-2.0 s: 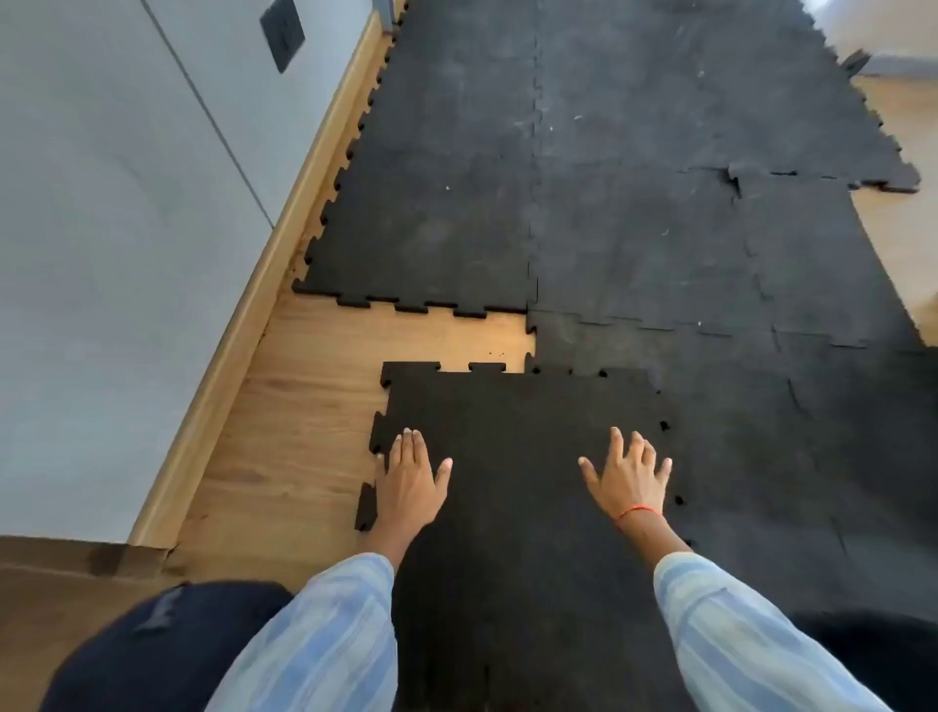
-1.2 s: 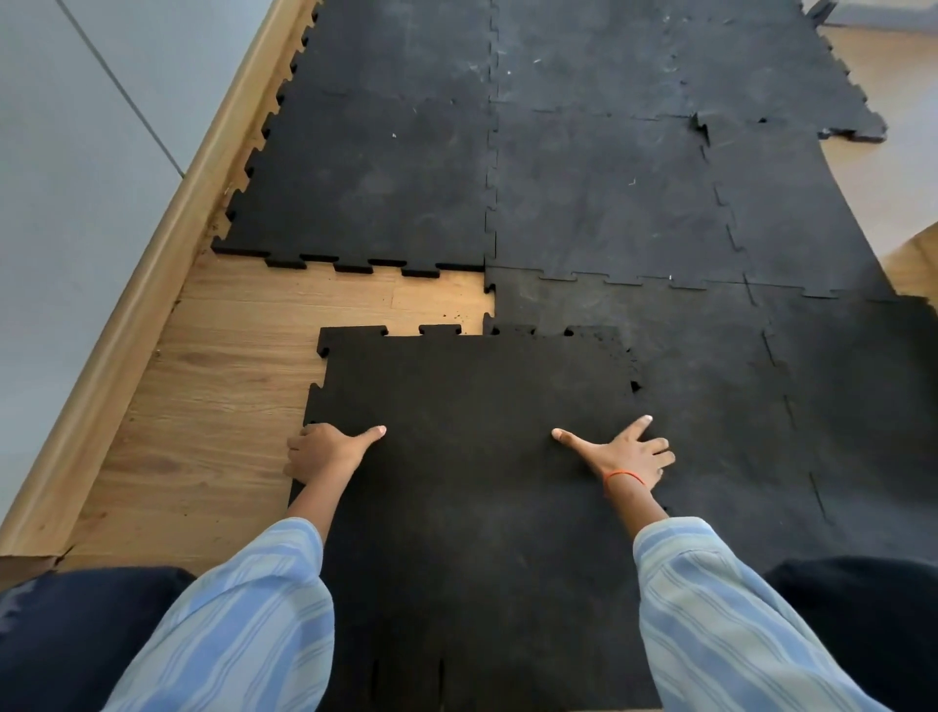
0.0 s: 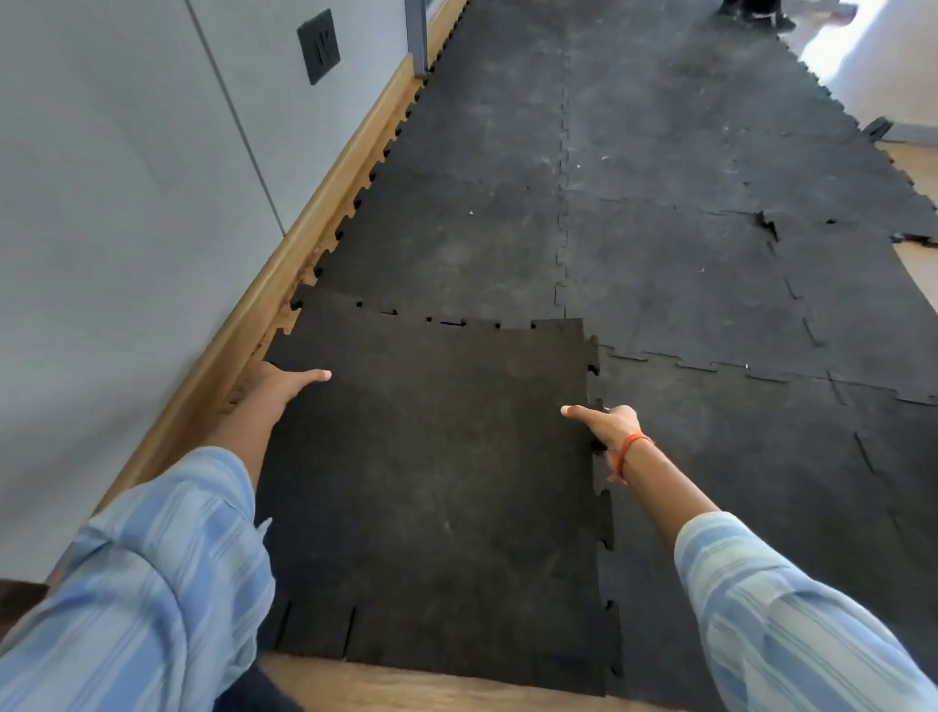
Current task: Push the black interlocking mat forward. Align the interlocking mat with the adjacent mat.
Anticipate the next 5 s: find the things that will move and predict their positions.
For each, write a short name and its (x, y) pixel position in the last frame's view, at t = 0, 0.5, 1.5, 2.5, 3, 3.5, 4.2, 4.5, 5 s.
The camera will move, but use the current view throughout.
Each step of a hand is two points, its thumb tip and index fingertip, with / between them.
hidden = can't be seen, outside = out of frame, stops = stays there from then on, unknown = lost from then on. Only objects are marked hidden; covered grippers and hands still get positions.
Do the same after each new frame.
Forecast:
black interlocking rubber mat: (437, 473) (432, 469) (420, 461) (433, 466) (419, 462) (404, 463) (398, 459) (396, 458) (384, 455)
left hand: (335, 374)/(254, 364) (353, 448)/(327, 386) (366, 458)/(337, 414) (407, 490)/(348, 431) (351, 416)/(265, 398) (335, 375)/(258, 363) (326, 396)/(262, 368) (329, 398)/(266, 368) (417, 432)/(361, 375)
right hand: (556, 404)/(598, 410) (527, 485)/(575, 429) (493, 508)/(583, 451) (488, 503)/(584, 450) (502, 458)/(582, 456) (493, 452)/(558, 458) (492, 449)/(546, 454) (494, 445)/(546, 451) (562, 492)/(581, 492)

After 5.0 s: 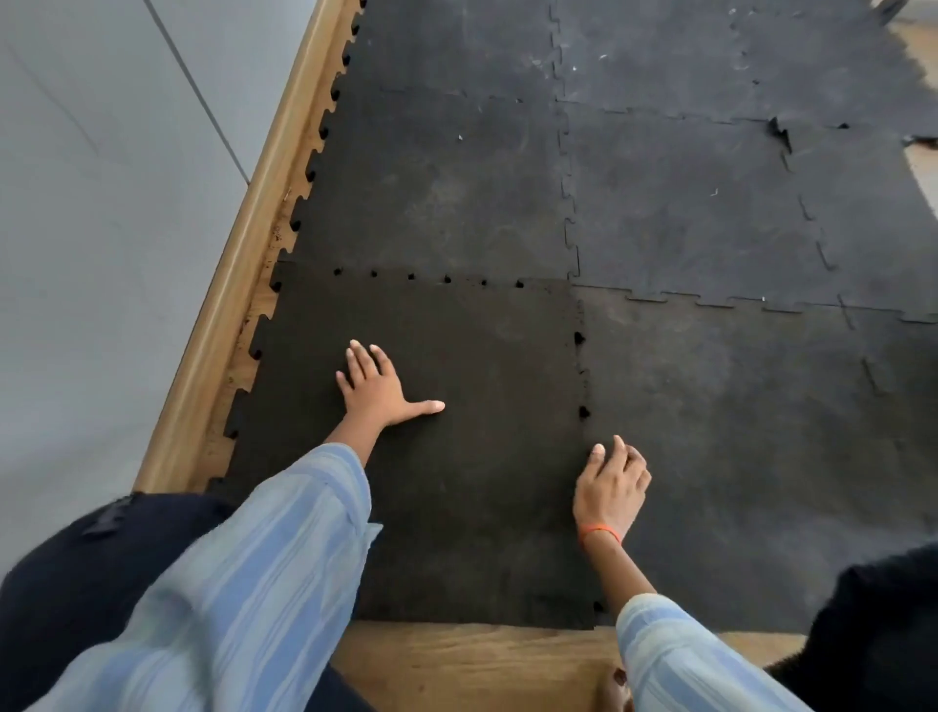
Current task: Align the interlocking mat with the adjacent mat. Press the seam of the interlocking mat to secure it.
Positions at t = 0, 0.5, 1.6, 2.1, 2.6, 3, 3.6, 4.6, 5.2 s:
left hand: (442, 402)/(370, 345) (495, 422)/(435, 357) (497, 422)/(436, 356) (497, 419)/(436, 354) (503, 403)/(440, 346) (498, 400)/(439, 348) (461, 333)/(437, 288) (487, 321)/(472, 277) (415, 306)/(369, 268)
right hand: (597, 450)/(613, 446) (598, 473)/(613, 468) (610, 452)/(631, 415) (599, 368)/(620, 337) (581, 354)/(600, 321) (539, 348)/(572, 317) (515, 317)/(537, 284) (518, 316)/(533, 287) (519, 310)/(533, 283)

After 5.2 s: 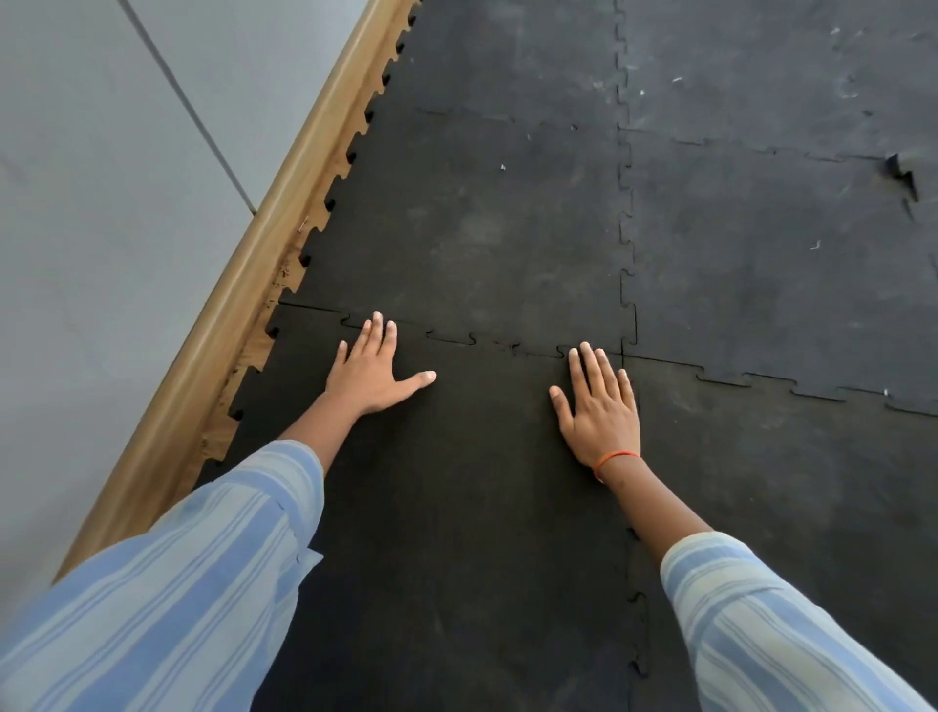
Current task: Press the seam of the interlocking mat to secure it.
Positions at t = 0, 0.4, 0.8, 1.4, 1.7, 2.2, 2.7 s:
left hand: (430, 372)/(381, 319) (400, 375)/(328, 319) (486, 407)/(443, 350) (508, 405)/(478, 352) (510, 406)/(484, 354) (512, 454)/(492, 398) (537, 410)/(505, 352)
right hand: (558, 388)/(578, 351) (561, 386)/(580, 348) (567, 391)/(605, 359) (582, 410)/(611, 383) (592, 414)/(613, 400) (587, 516)/(622, 492) (578, 616)/(626, 585)

